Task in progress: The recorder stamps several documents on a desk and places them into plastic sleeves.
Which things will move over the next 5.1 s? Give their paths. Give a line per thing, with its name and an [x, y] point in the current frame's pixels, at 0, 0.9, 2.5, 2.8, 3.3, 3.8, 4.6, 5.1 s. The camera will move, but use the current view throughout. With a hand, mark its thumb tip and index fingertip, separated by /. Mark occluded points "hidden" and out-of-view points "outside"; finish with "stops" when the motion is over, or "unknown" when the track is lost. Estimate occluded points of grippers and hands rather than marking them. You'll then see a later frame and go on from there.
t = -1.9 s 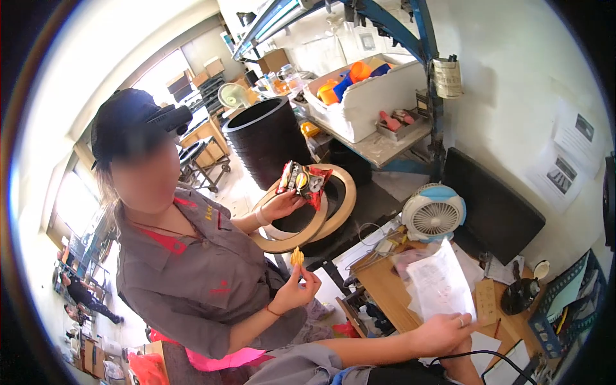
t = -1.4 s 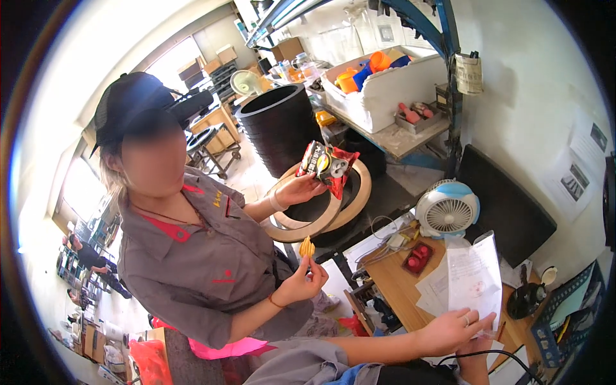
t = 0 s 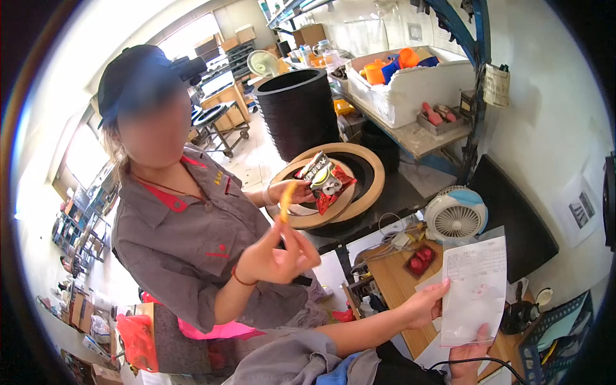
stamped slip in clear plastic sleeve: [474, 289] [462, 283] [467, 304] [483, 345] [499, 382] stops
white sheet with printed table: [433, 356] [433, 356] [433, 356] [433, 356] [454, 362] [450, 366] [443, 323] [442, 321]
left hand: [449, 279]/[462, 283] [450, 318]/[453, 310] [462, 298]/[467, 293] [466, 316]/[469, 313] [421, 361]/[423, 356] [420, 375]/[434, 363] [419, 303]/[418, 298] [398, 344]/[406, 337]
right hand: [487, 326]/[478, 311] [475, 321]/[460, 308] [467, 352]/[466, 343] [469, 382]/[468, 379] outside outside [472, 355]/[482, 347] [409, 275]/[416, 269]

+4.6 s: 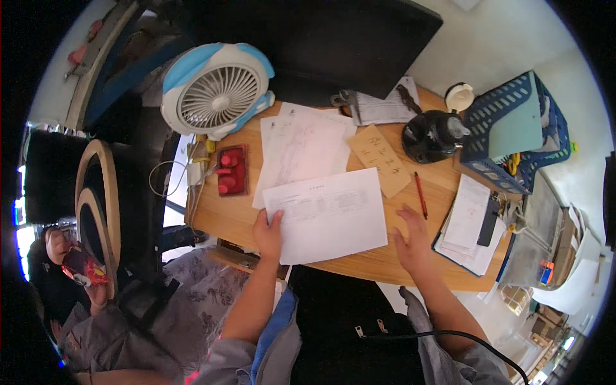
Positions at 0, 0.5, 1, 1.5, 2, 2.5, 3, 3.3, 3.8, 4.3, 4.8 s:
white sheet with printed table: [325, 216] [321, 216] [321, 216] [321, 216] [321, 216] [321, 216] [321, 216] [328, 221] [361, 225] [367, 234] [357, 244]
pink perforated form: [306, 151] [306, 151] [306, 151] [306, 151] [306, 151] [306, 151] [306, 151] [306, 151] [308, 163] [286, 183] [302, 209]
round red stamp: [227, 184] [227, 184] [229, 180] [281, 204] [305, 238] [279, 222] [225, 184] stops
left hand: [279, 213]/[273, 207] [303, 270]/[302, 257] [298, 272]/[299, 255] [294, 269]/[292, 252] [285, 260]/[295, 249] [283, 261]/[284, 246] [264, 263]/[262, 252] [262, 227]/[259, 215] [289, 185]/[271, 167] [241, 182]/[241, 174] [260, 193]/[261, 189]
right hand: [398, 230]/[403, 213] [232, 206]/[233, 192] [225, 187]/[231, 180] [288, 200]/[288, 200] [310, 241]/[313, 237] [282, 225]/[287, 219] [226, 194]/[230, 180] [362, 217]/[380, 206] [406, 236]/[409, 229] [412, 240]/[413, 231] [397, 202]/[389, 197]

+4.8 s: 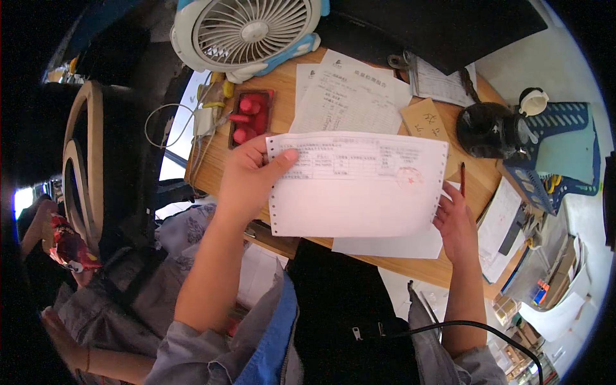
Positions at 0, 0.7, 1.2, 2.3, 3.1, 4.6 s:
pink perforated form: [354, 185] [360, 195] [364, 202] [441, 251] [433, 233] [460, 192]
white inspection report sheet: [348, 104] [348, 104] [348, 104] [337, 129] [340, 126] [332, 139]
white inspection report sheet: [304, 82] [304, 82] [304, 82] [297, 85] hidden [357, 75]
round red stamp: [244, 135] [244, 135] [244, 135] [244, 135] [244, 135] [330, 151]
round red stamp: [249, 105] [249, 105] [249, 105] [249, 105] [249, 105] [370, 116]
left hand: [293, 153]/[295, 147] [277, 146]/[299, 152] [276, 148]/[299, 155] [290, 157]/[277, 150] [304, 165]/[295, 160] [328, 158]/[331, 144]
right hand: [452, 195]/[440, 185] [448, 190]/[442, 184] [451, 193]/[446, 185] [472, 269]/[471, 261] [463, 246]/[460, 242] [367, 114]/[376, 112]

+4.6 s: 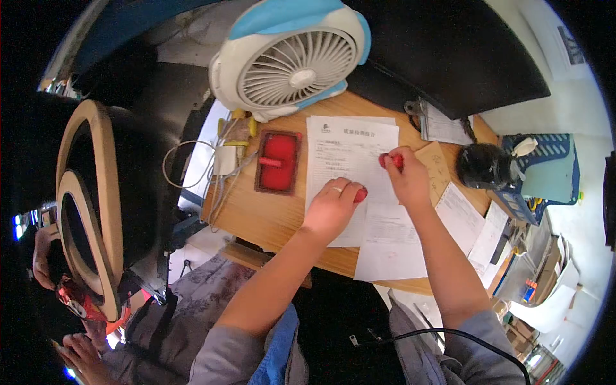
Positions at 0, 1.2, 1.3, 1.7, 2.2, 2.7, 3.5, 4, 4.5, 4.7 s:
white inspection report sheet: [351, 176] [351, 176] [351, 176] [351, 176] [351, 176] [352, 176] [273, 309] [296, 255] [327, 230] [345, 216]
round red stamp: [358, 194] [213, 196] [220, 175] [277, 142] [277, 178] stops
round red stamp: [390, 161] [268, 151] [271, 150] [279, 146] [288, 142] stops
rectangular red stamp: [269, 162] [269, 162] [267, 159] [371, 190] [343, 215] [414, 192] [383, 162] [438, 182] [451, 195] [460, 206]
left hand: [354, 200]/[359, 188] [217, 201]/[204, 196] [224, 181]/[210, 175] [284, 147]/[276, 130] [292, 198]/[286, 190] [320, 216]/[305, 199] [216, 290]/[216, 284] [286, 222]/[274, 215] [337, 197]/[330, 179] [348, 190]/[339, 172]
right hand: [387, 159]/[394, 157] [267, 175]/[277, 159] [266, 163]/[273, 147] [371, 194]/[371, 186] [351, 222]/[344, 213] [411, 197]/[415, 190] [385, 165]/[386, 158] [437, 185]/[440, 176] [451, 205]/[458, 185] [460, 219]/[468, 188]

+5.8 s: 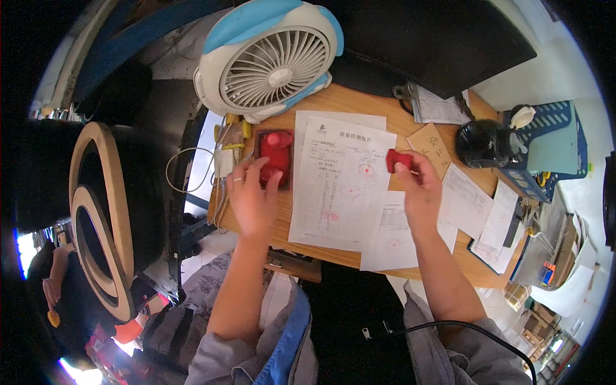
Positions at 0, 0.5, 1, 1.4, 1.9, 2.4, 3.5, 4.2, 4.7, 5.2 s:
white inspection report sheet: [342, 183] [342, 183] [342, 183] [347, 191] [346, 236] [355, 228] [347, 223] [371, 263] [373, 255] [376, 259]
white inspection report sheet: [351, 117] [351, 117] [351, 117] [351, 118] [368, 191] [416, 198] hidden hidden hidden hidden
round red stamp: [269, 174] [255, 186] [269, 173] stops
rectangular red stamp: [398, 161] [259, 159] [264, 160] stops
left hand: [276, 174]/[269, 157] [257, 192]/[252, 177] [275, 206]/[264, 190] [318, 203]/[307, 198] [301, 225]/[303, 218] [323, 236]/[324, 230] [314, 226]/[316, 226] [310, 235]/[316, 233] [362, 233]/[354, 230] [369, 235]/[361, 232]
right hand: [399, 165]/[401, 155] [271, 170]/[262, 157] [401, 192]/[405, 181] [390, 187]/[393, 173] [376, 223]/[371, 204] [383, 243]/[381, 241] [382, 228]/[377, 231] [409, 227]/[406, 230] [414, 213]/[407, 211] [412, 211]/[420, 198]

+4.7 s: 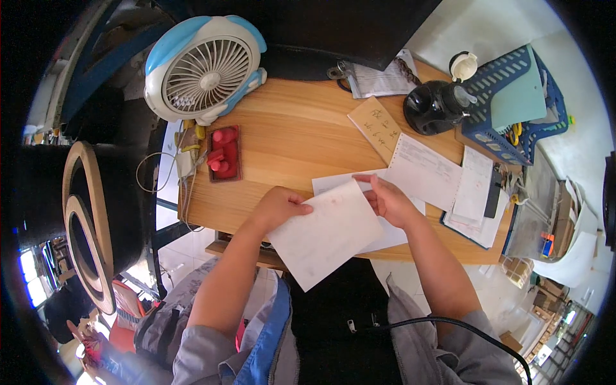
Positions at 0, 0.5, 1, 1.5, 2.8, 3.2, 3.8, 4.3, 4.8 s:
white inspection report sheet: [325, 234] [332, 239] [319, 235] [392, 208] [377, 179] [328, 138] stops
empty clear plastic sleeve: hidden hidden hidden hidden [239, 261] [246, 268] [294, 247] [309, 257] [323, 263]
left hand: [311, 213]/[306, 211] [320, 214]/[314, 213] [285, 216]/[282, 214] [339, 187]/[337, 190] [228, 257]/[231, 258] [234, 280]/[242, 262] [275, 260]/[263, 253] [321, 272]/[320, 279] [291, 277]/[289, 274]
right hand: [363, 186]/[356, 185] [358, 184]/[365, 169] [371, 191]/[375, 189] [410, 212]/[404, 212] [398, 177]/[399, 171] [337, 232]/[346, 201] [327, 263]/[328, 267] [331, 282]/[339, 276] [341, 241]/[341, 230]

